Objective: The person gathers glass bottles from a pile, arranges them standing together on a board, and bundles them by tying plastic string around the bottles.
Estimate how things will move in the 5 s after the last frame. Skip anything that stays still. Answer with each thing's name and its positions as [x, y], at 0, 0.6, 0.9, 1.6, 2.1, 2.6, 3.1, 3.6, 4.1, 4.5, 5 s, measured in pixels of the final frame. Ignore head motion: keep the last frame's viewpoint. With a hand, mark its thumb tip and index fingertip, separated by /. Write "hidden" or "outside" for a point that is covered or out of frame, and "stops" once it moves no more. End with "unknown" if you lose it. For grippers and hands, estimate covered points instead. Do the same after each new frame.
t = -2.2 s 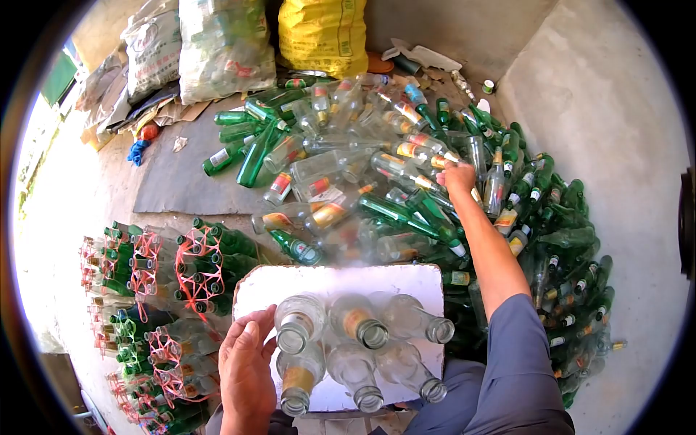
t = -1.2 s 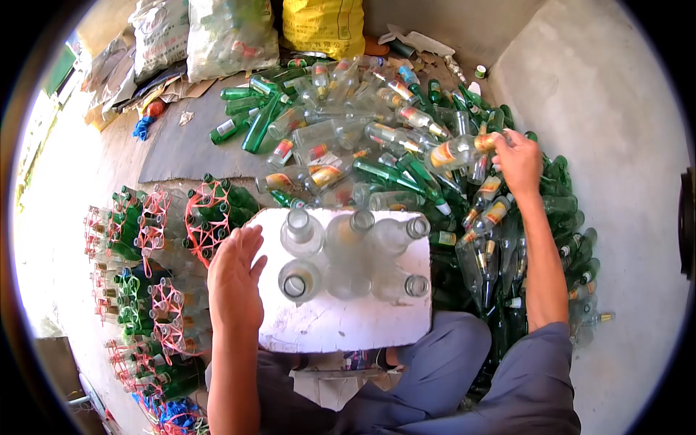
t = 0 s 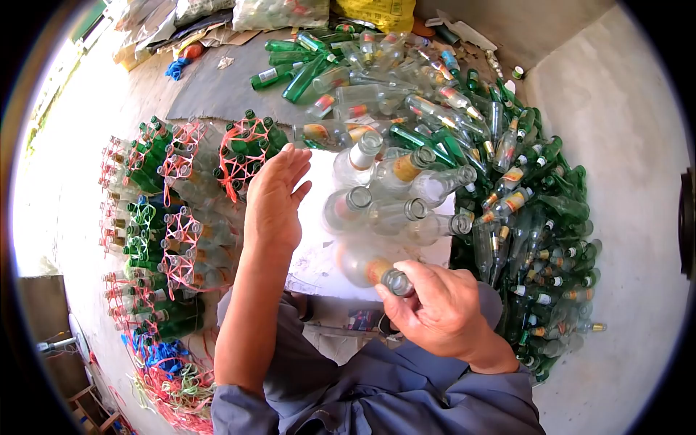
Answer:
clear glass bottle with orange label: [368, 268] [338, 255] stops
clear glass bottle with gold neck label: [430, 111] [430, 111] [430, 111] [430, 111] [430, 111] [430, 107] [440, 105] [512, 163] [457, 284] [408, 269] [391, 267]
left hand: [282, 148]/[298, 152] [281, 145]/[299, 150] [290, 149]/[309, 152] [298, 152]/[315, 153] [311, 149]/[323, 151] [316, 145]/[325, 146] [302, 155]/[315, 155] [285, 151]/[305, 152] [289, 151]/[308, 157] [296, 148]/[315, 154] [302, 150]/[323, 153]
right hand: [388, 287]/[399, 272] [347, 275]/[352, 251] [343, 277]/[355, 248] [475, 141]/[471, 147] [453, 128]/[462, 128] [447, 117]/[456, 121] [457, 101]/[466, 101] [551, 168]/[558, 160] [488, 292]/[498, 280] [426, 291]/[440, 272] [397, 284]/[411, 261]

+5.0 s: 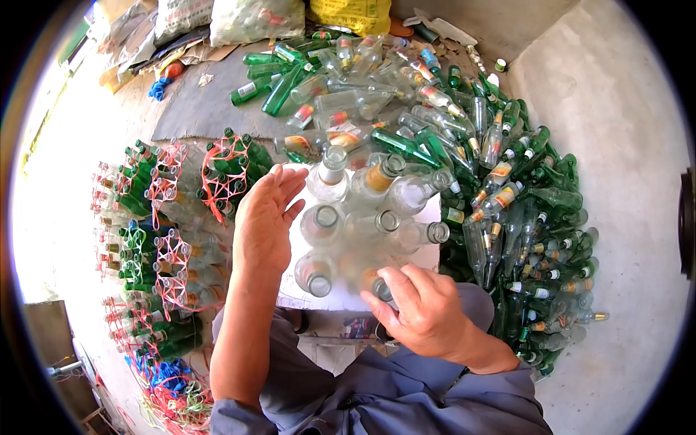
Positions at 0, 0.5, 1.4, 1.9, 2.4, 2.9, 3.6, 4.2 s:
clear glass bottle with red and gold labels: [439, 99] [439, 99] [439, 99] [439, 96] [443, 100] [466, 108] [504, 225] [439, 295]
left hand: [269, 171]/[291, 172] [269, 176]/[291, 175] [279, 174]/[294, 172] [282, 168]/[300, 169] [279, 173]/[298, 173] [279, 180]/[292, 180] [254, 173]/[273, 174] [262, 178]/[281, 178]
right hand: [374, 300]/[384, 277] [424, 293]/[426, 275] [466, 125]/[473, 122] [456, 113]/[461, 112] [459, 107]/[459, 114] [487, 116]/[490, 120] [539, 218]/[541, 216] [453, 300]/[465, 291]

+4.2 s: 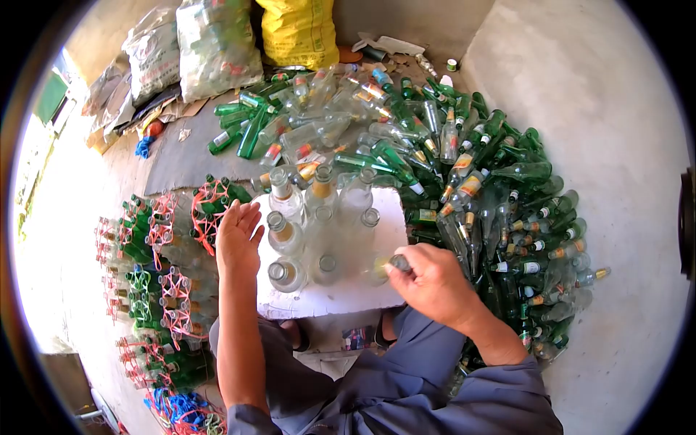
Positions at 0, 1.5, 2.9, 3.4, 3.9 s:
clear glass bottle with red and gold labels: [381, 269] [366, 266] stops
plain clear glass bottle: [391, 134] [391, 134] [420, 134] [463, 201] [429, 261]
right hand: [393, 270]/[402, 260] [418, 142]/[429, 135] [442, 127]/[446, 131] [498, 205]/[498, 203] [452, 263]/[458, 260]

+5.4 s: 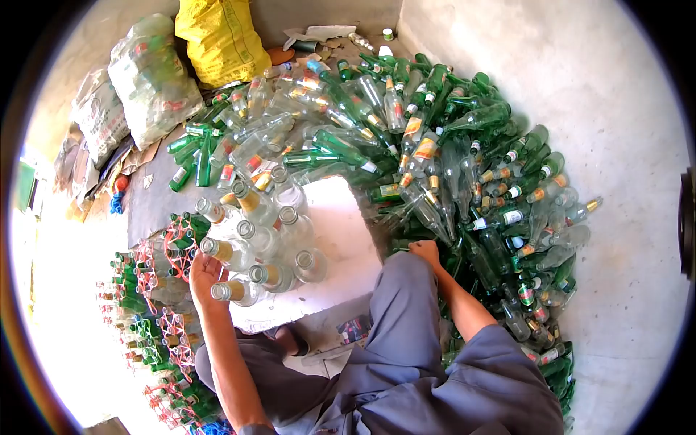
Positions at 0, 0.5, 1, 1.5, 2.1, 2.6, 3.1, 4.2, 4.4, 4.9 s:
red plastic string: hidden hidden hidden hidden hidden [246, 369] [246, 369] [207, 377] [185, 387] [169, 398]
left hand: [195, 253]/[208, 248] [208, 264]/[216, 263] [226, 267]/[236, 259] [230, 264]/[242, 255] [175, 298]/[183, 283] [281, 410]/[283, 410] [274, 375]/[264, 371] [223, 394]/[225, 384] [201, 407]/[201, 392] [159, 414]/[158, 397]
right hand: [410, 244]/[413, 249] [429, 203]/[416, 203] [331, 237]/[319, 233] [331, 240]/[317, 239] [332, 239]/[324, 230] [336, 239]/[332, 231] [340, 241]/[338, 230] [344, 239]/[339, 234] [347, 237]/[339, 241] [345, 255]/[337, 266]

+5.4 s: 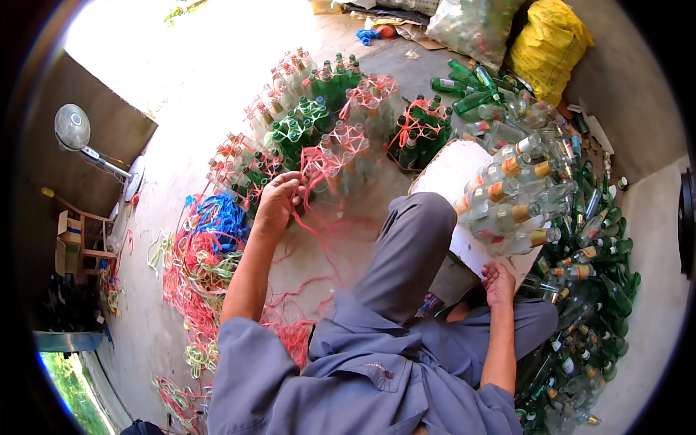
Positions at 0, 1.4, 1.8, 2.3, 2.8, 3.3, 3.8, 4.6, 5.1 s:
red plastic string: [312, 185] [327, 209] [339, 211] [368, 217] [372, 217] [348, 232] [326, 246] [299, 206] [310, 177]
left hand: [295, 181]/[299, 174] [321, 201]/[326, 191] [299, 237]/[302, 235] [323, 298]/[322, 289] [343, 307]/[345, 303] [307, 298]/[310, 309] [310, 307]/[312, 315] [238, 249]/[250, 251] [240, 183]/[251, 195]
right hand: [499, 261]/[492, 263] [326, 221]/[324, 199] [369, 194]/[362, 197] [381, 179]/[374, 179] [392, 146]/[383, 146] [371, 170]/[362, 177] [358, 161]/[350, 166] [339, 168]/[333, 172] [369, 171]/[386, 151]

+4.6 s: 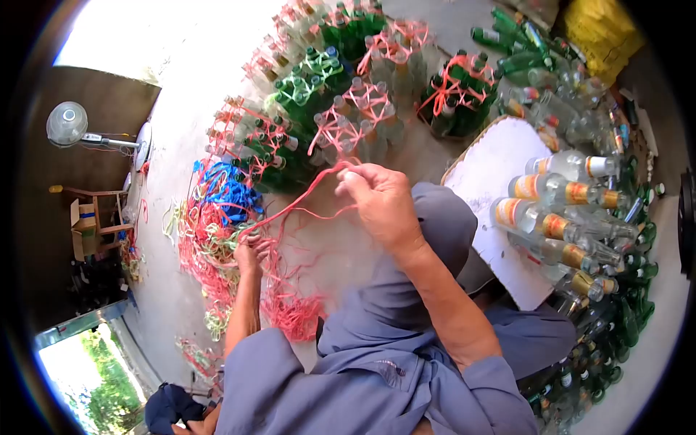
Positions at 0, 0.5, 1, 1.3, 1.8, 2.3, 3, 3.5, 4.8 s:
red plastic string: [304, 196] [306, 186] [320, 233] [305, 240] [363, 252] [394, 248] [463, 325] [578, 287] [604, 189]
left hand: [243, 234]/[256, 235] [220, 196]/[236, 208] [206, 145]/[238, 161] [184, 132]/[196, 135] [249, 163]/[259, 165] [288, 181]/[297, 184] [462, 339]/[479, 299] [459, 254]/[461, 251] [529, 129]/[524, 131]
right hand: [346, 176]/[339, 179] [389, 179]/[415, 150] [353, 230]/[350, 203] [368, 270]/[356, 267] [461, 333]/[462, 325] [498, 341]/[506, 335] [486, 344]/[496, 330] [645, 312]/[626, 327] [639, 248]/[638, 244]

